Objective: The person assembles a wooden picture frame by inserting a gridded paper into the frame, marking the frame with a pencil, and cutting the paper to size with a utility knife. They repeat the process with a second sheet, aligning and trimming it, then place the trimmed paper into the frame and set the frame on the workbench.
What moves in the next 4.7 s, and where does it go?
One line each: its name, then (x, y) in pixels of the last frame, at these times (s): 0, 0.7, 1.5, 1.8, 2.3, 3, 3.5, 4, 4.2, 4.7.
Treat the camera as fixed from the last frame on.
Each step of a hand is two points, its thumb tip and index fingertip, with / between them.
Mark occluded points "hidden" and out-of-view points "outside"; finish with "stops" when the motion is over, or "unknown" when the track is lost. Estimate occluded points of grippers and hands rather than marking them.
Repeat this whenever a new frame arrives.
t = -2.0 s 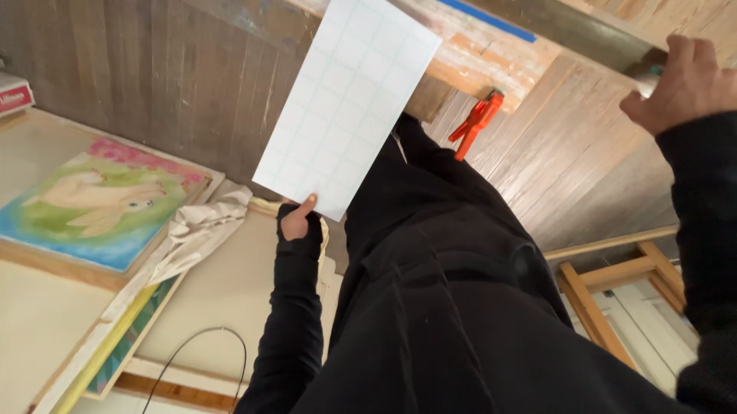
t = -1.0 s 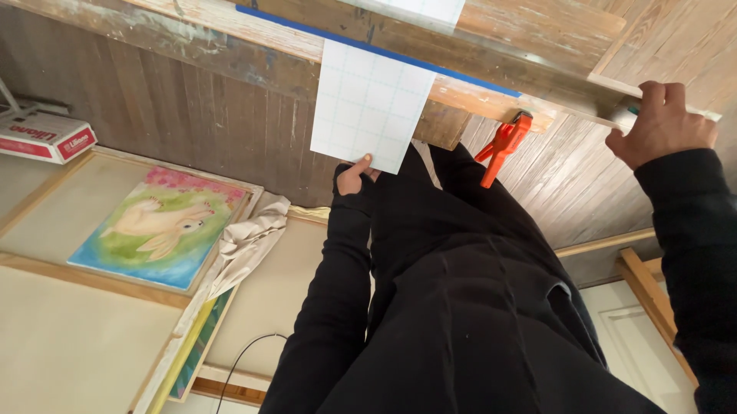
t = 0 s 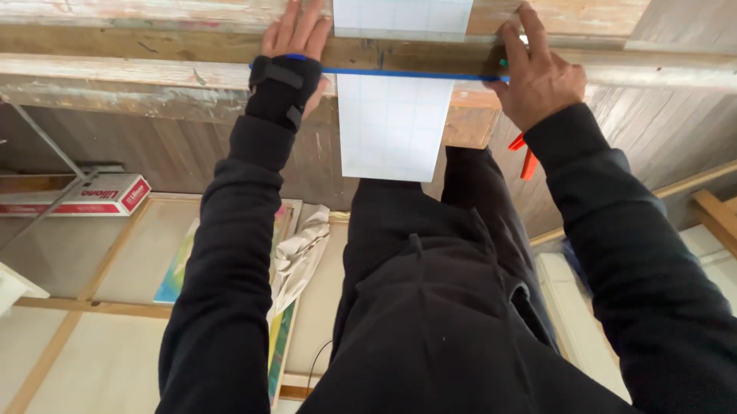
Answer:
long metal straightedge: (368, 54) (377, 45) (371, 42) (372, 40) (374, 40) stops
green pencil: (503, 62) (513, 54) (518, 49) (518, 48) (520, 49) (525, 48) stops
left hand: (326, 77)/(323, 18) (307, 50)/(316, 7) (313, 48)/(320, 15) (309, 40)/(323, 2) (321, 32)/(327, 11) (325, 31)/(328, 24) (323, 35)/(327, 21) stops
right hand: (488, 88)/(510, 28) (505, 73)/(519, 23) (510, 65)/(523, 22) (513, 65)/(529, 26) (513, 66)/(529, 24) (514, 67)/(534, 22) (513, 64)/(534, 18) (517, 62)/(533, 11) (516, 62)/(533, 15) (521, 63)/(536, 21)

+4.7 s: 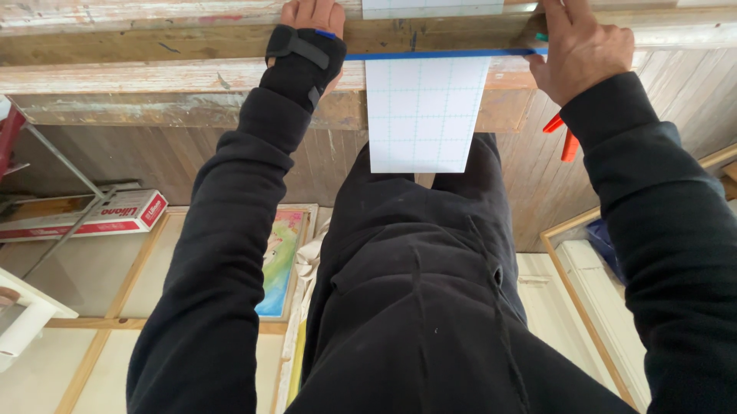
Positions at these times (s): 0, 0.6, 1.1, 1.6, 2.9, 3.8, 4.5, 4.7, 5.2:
long metal straightedge: (387, 37) (384, 36) (382, 40) (373, 39) (390, 113) stops
green pencil: (541, 37) (541, 38) (537, 41) (545, 43) hidden outside stops
orange and black utility knife: hidden hidden hidden hidden hidden (346, 41) (357, 41) (367, 35) (380, 34)
left hand: (331, 37)/(336, 15) (332, 37)/(336, 15) (333, 38)/(342, 2) (345, 40)/outside (432, 42)/(351, 31) (404, 29)/(335, 42) (434, 42)/(351, 36) (437, 42)/(351, 34) unknown

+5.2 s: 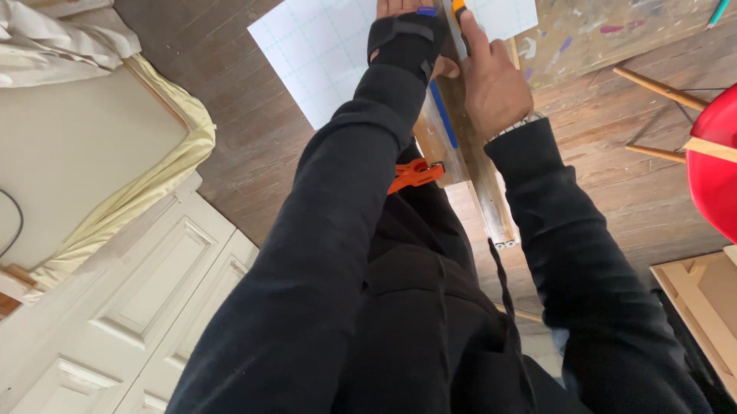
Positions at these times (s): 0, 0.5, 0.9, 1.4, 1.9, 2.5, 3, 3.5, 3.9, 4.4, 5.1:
orange and black utility knife: (462, 17) (477, 62) (483, 83) (487, 97) (515, 142) hidden hidden (469, 52) (490, 132) (466, 48) (472, 73)
right hand: (468, 65)/(472, 15) (481, 101)/(485, 60) (487, 124)/(491, 83) (492, 137)/(494, 96) (510, 170)/(521, 136) (474, 31)/(473, 23) (453, 58)/(457, 28) (480, 97)/(481, 50) (497, 165)/(501, 127) (473, 80)/(481, 33) (457, 56)/(465, 28)

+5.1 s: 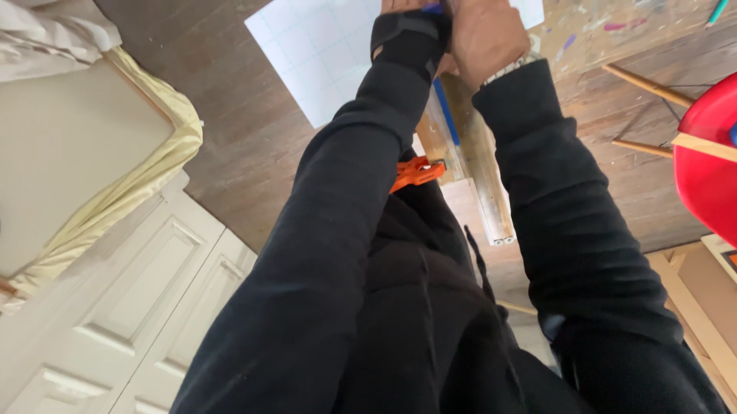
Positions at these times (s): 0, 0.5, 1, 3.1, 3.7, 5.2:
white gridded sheet: (322, 51) (322, 51) (322, 51) (322, 51) (349, 55) (501, 104)
long metal straightedge: (461, 98) (461, 98) (461, 98) (461, 98) (449, 42) outside
orange and black utility knife: (469, 58) (473, 77) (491, 59) (613, 33) stops
small gridded paper offcut: hidden hidden hidden (520, 10) outside outside
left hand: (367, 112)/(343, 82) (437, 56)/(411, 17) (439, 48)/(412, 16) (443, 67)/outside (267, 72)/(275, 58) outside
right hand: (451, 46)/(459, 17) (481, 113)/(484, 75) (489, 101)/(504, 54) (499, 10)/outside (436, 147)/(478, 106) (395, 133)/(397, 123)

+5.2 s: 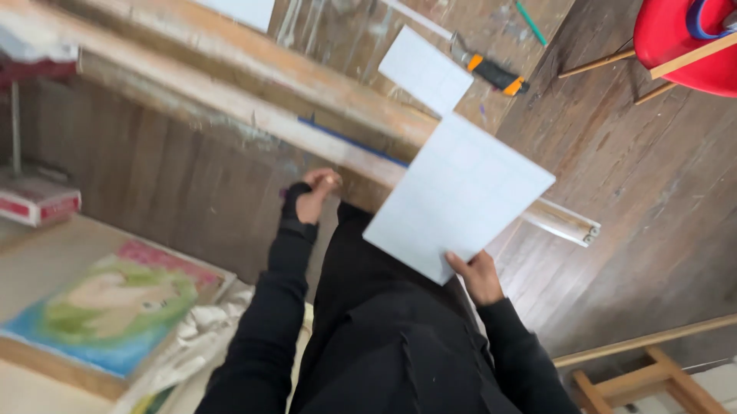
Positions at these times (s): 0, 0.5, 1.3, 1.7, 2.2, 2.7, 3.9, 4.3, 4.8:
white gridded sheet: (458, 197) (461, 213) (504, 187) (514, 207) (467, 225) (458, 225) (420, 189) (425, 185) (404, 199)
wooden picture frame: hidden hidden outside (430, 158) (460, 216) (457, 220) (422, 192) (427, 188) (404, 199)
right hand: (448, 252)/(450, 243) (454, 263)/(455, 252) (486, 256)/(509, 223) (613, 208)/(634, 201) (561, 199)/(575, 190) (563, 208)/(577, 181) (490, 217)/(496, 182) (488, 213)/(493, 187) (488, 216)/(486, 188)

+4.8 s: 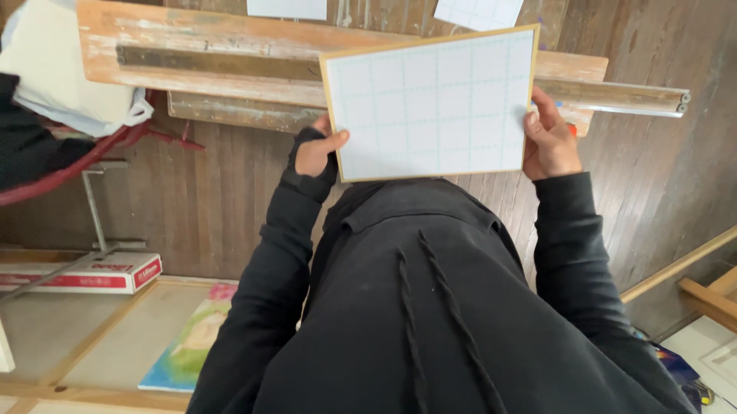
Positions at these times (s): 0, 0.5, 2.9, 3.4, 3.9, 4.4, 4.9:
white gridded sheet: (431, 107) (376, 90) hidden hidden hidden hidden hidden
wooden picture frame: (431, 106) (357, 81) outside (321, 1) (320, 7) (311, 16) (309, 30)
left hand: (346, 132)/(349, 110) (284, 105)/(288, 87) (134, 37)/(137, 25) (226, 42)/(233, 24) (219, 46)/(235, 33) (228, 56)/(228, 33) (223, 53)/(230, 40)
right hand: (524, 114)/(522, 89) (466, 92)/(452, 88) unknown

